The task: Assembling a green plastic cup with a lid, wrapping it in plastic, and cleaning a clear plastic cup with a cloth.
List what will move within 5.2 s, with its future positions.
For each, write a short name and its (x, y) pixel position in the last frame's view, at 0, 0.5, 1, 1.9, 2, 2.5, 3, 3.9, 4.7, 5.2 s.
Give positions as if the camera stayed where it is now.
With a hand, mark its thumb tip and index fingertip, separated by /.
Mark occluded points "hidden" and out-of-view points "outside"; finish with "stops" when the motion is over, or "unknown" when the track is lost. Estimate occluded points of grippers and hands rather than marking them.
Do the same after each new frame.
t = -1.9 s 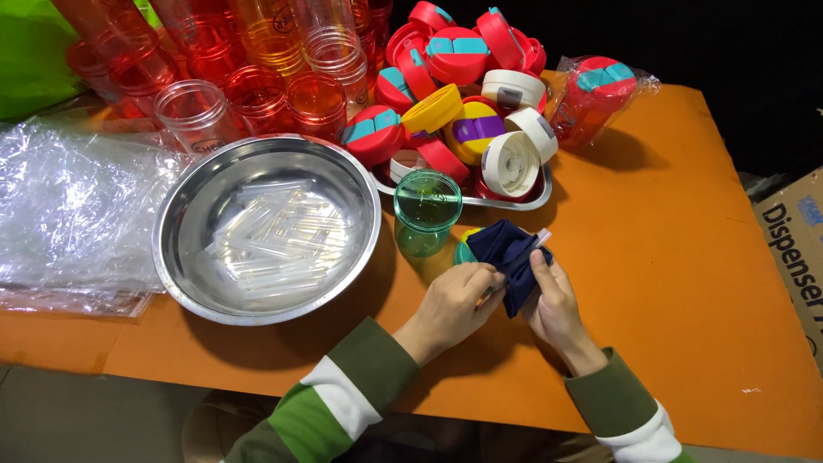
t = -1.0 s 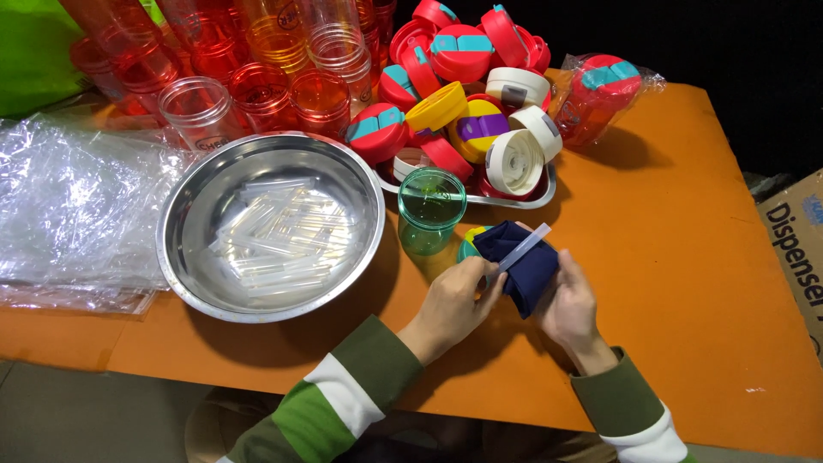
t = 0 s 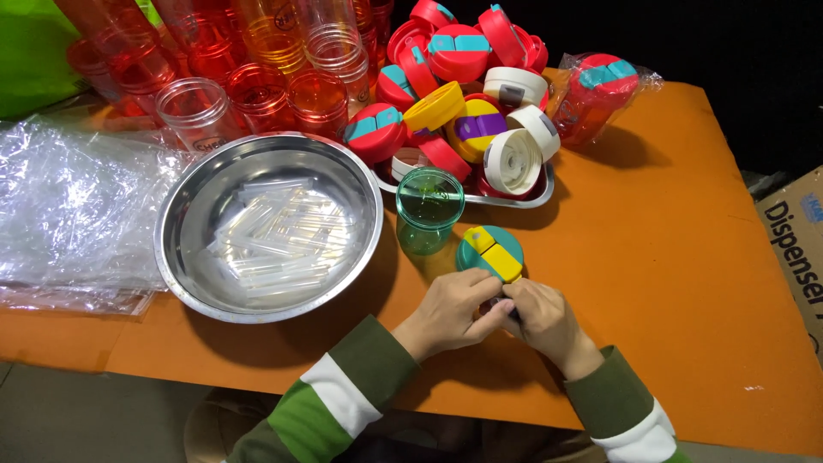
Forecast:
navy blue cloth: (502, 306) (506, 308) (523, 287) (543, 233) (541, 225) (546, 216) stops
clear plastic straw: (526, 257) (513, 272) (500, 287) (495, 270) (498, 270) (502, 267) (550, 242) (553, 247) (517, 271) (513, 273)
teal lid with yellow flap: (490, 256) (490, 256) (490, 256) (490, 256) (490, 256) (490, 256) (497, 260) (505, 285) stops
left hand: (511, 304)/(487, 308) (498, 300)/(474, 308) (487, 287)/(463, 294) (476, 272)/(452, 286) (478, 271)/(453, 286) (480, 267)/(458, 281) (519, 306)/(501, 243) (499, 277)/(486, 244) (500, 288)/(498, 274) (499, 289)/(497, 276)
right hand: (494, 302)/(495, 295) (492, 300)/(504, 298) (496, 294)/(516, 277) (541, 231)/(555, 226) (540, 223)/(552, 218) (560, 214)/(585, 204) (558, 232)/(567, 216) (568, 225)/(549, 238) (512, 254)/(518, 272) (503, 259)/(516, 276)

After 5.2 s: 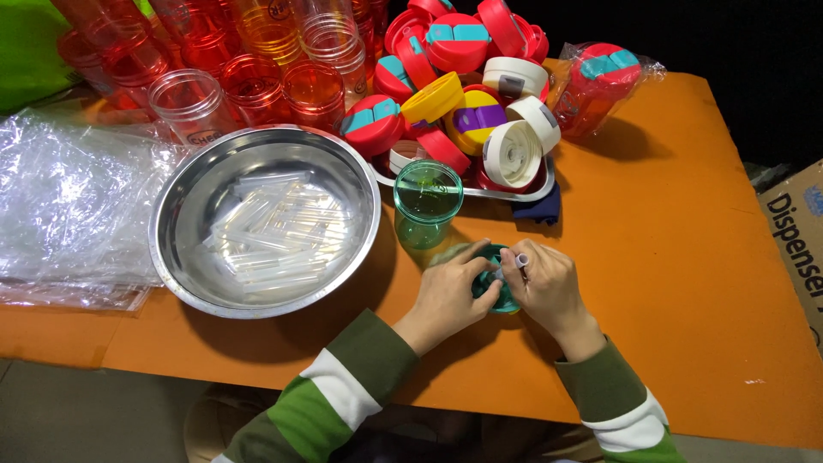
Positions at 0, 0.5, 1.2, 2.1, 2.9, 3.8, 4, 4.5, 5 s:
clear plastic straw: (511, 266) (513, 268) (508, 264) (555, 204) hidden hidden hidden hidden hidden
teal lid with yellow flap: (499, 279) (497, 278) (500, 271) (599, 201) (513, 236) (506, 229) (504, 228) (497, 227) (491, 219)
green transparent cup: (427, 203) (427, 203) (427, 203) (430, 204) (486, 271) (480, 264) (479, 264) (473, 259) (468, 255)
left hand: (497, 283)/(495, 270) (498, 283)/(495, 270) (498, 275)/(497, 260) (457, 230)/(405, 178) (510, 293)/(476, 211) (511, 279)/(471, 202) (510, 280)/(469, 202) (500, 275)/(460, 200) (500, 270)/(444, 195)
right hand: (501, 252)/(514, 269) (499, 256)/(508, 271) (537, 282)/(523, 222) (630, 221)/(599, 196) (499, 285)/(552, 217) (551, 282)/(584, 225) (552, 277)/(544, 206) (544, 282)/(564, 231) (520, 289)/(539, 253)

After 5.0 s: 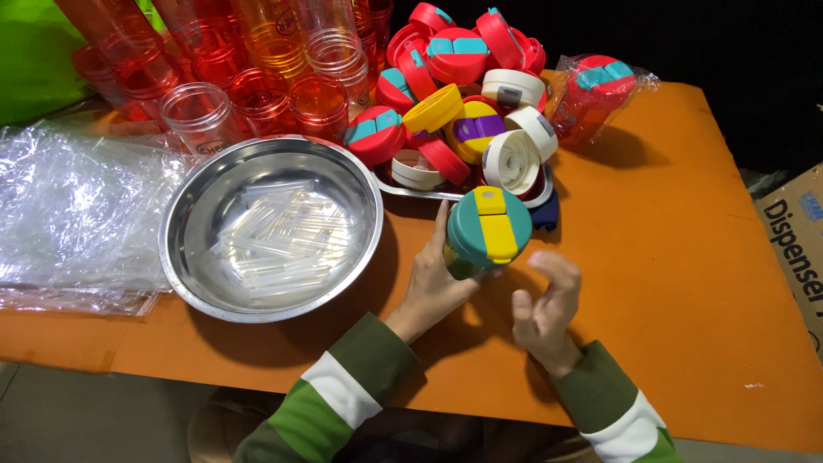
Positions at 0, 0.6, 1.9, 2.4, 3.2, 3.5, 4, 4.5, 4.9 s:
clear plastic bag: hidden hidden hidden hidden hidden hidden hidden (119, 190) (147, 175)
left hand: (500, 274)/(445, 202) (490, 270)/(435, 194) (492, 278)/(439, 196) (491, 283)/(443, 200) (229, 185)/(179, 174) (226, 189)/(180, 199) (189, 187)/(175, 171) (199, 188)/(186, 185) (245, 200)/(240, 211)
right hand: (519, 293)/(538, 257) (494, 293)/(516, 260) (492, 280)/(542, 226) (479, 272)/(527, 219) (315, 221)/(336, 180) (309, 216)/(332, 184) (323, 211)/(339, 188) (330, 210)/(342, 190) (338, 214)/(332, 198)

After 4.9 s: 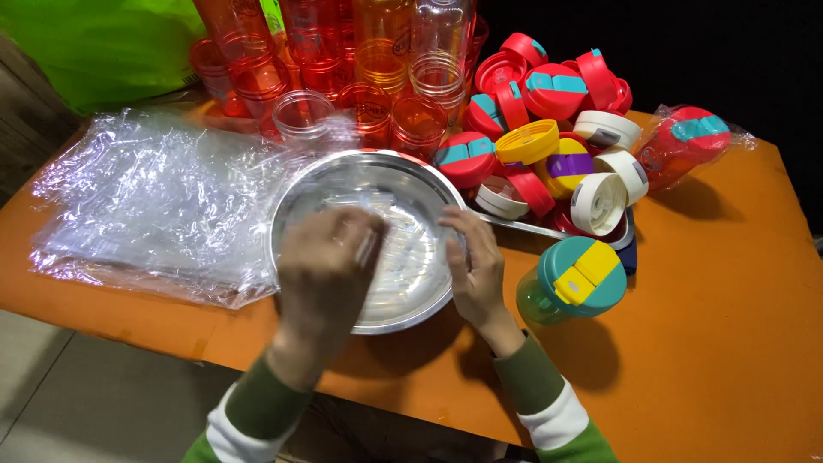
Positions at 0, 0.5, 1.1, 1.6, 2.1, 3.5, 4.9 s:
teal lid with yellow flap: (583, 275) (583, 275) (583, 275) (639, 267) (757, 266) (737, 258) (737, 258)
green transparent cup: (543, 300) (543, 300) (543, 300) (585, 292) (697, 294) (689, 284) (689, 284)
clear plastic bag: (293, 186) (510, 235) (529, 311) (536, 358) (556, 346) (528, 315) (547, 311)
left hand: (373, 219)/(368, 229) (469, 359)/(460, 362) (468, 245)/(478, 229) (518, 293)/(511, 288) (561, 289)/(555, 265) (566, 302)/(556, 267) (593, 320)/(586, 289)
right hand: (449, 240)/(437, 221) (540, 244)/(547, 198) (641, 300)/(681, 237) (608, 302)/(658, 249) (710, 280)/(787, 269) (593, 295)/(588, 289) (689, 293)/(690, 297)

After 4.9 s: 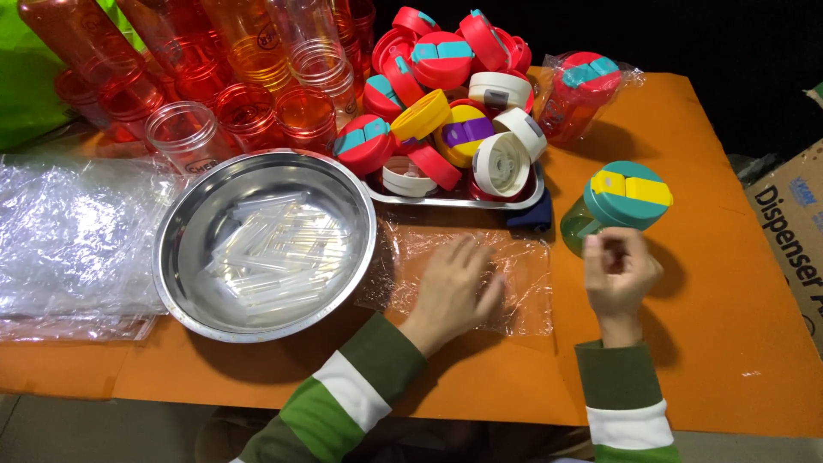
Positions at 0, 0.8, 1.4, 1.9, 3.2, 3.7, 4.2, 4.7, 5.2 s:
clear plastic straw: hidden (625, 235) (560, 254) (539, 263) (552, 238) (491, 243) (476, 238) (478, 231) (470, 231)
teal lid with yellow flap: (628, 194) (680, 237) (613, 249) (593, 255) (595, 254) (534, 260) (514, 261) stops
green transparent cup: (589, 226) (620, 226) (556, 249) (536, 257) (545, 230) (486, 238) (470, 234) (475, 225) (470, 227)
clear plastic bag: (460, 279) (451, 280) (447, 269) (443, 265) (452, 211) (422, 195) (416, 187) (413, 182) (423, 183)
left hand: (504, 279)/(495, 250) (496, 281)/(484, 272) (488, 260)/(486, 255) (490, 257)/(487, 243) (528, 303)/(512, 269) (496, 249)/(484, 234) (472, 231)/(470, 230) (482, 237)/(475, 219) (498, 255)/(479, 231)
right hand: (592, 235)/(594, 240) (679, 233)/(713, 214) (627, 245)/(609, 215) (589, 271)/(588, 214) (626, 251)/(608, 226) (540, 274)/(539, 224) (487, 295)/(546, 231) (495, 290)/(550, 233) (489, 292)/(535, 238)

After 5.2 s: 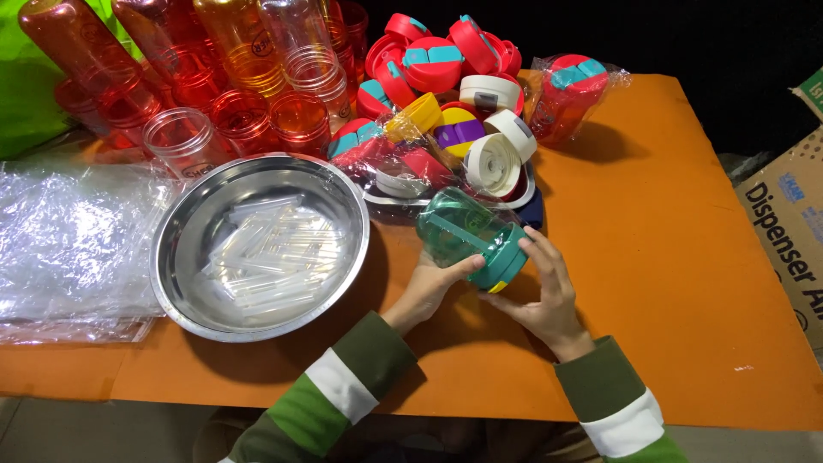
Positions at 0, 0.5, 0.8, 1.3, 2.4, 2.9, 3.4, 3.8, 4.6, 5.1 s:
clear plastic straw: (459, 233) (462, 231) (464, 231) (468, 227) (462, 227) (484, 228) (459, 226) (455, 236) (461, 237) (451, 239)
teal lid with yellow flap: (503, 260) (502, 260) (501, 258) (507, 257) (498, 258) (511, 267) (492, 262) (487, 272) stops
green transparent cup: (459, 229) (462, 228) (462, 226) (468, 224) (462, 223) (482, 223) (455, 223) (456, 234) (463, 233) (457, 238)
clear plastic bag: (411, 186) (417, 193) (417, 197) (428, 194) (427, 193) (434, 187) (432, 196) (436, 206) (439, 213) (437, 217)
left hand: (487, 256)/(468, 232) (489, 261)/(471, 228) (480, 247)/(473, 226) (488, 257)/(468, 224) (482, 260)/(462, 227) (488, 281)/(482, 228) (456, 235)/(449, 205) (460, 229)/(459, 220) (475, 238)/(464, 228) (481, 241)/(462, 230)
right hand: (480, 293)/(522, 238) (481, 291)/(522, 244) (479, 291)/(517, 246) (481, 287)/(509, 239) (477, 290)/(533, 222) (485, 290)/(536, 237) (484, 287)/(513, 244) (487, 297)/(523, 249) (507, 278)/(503, 263) (488, 292)/(489, 287)

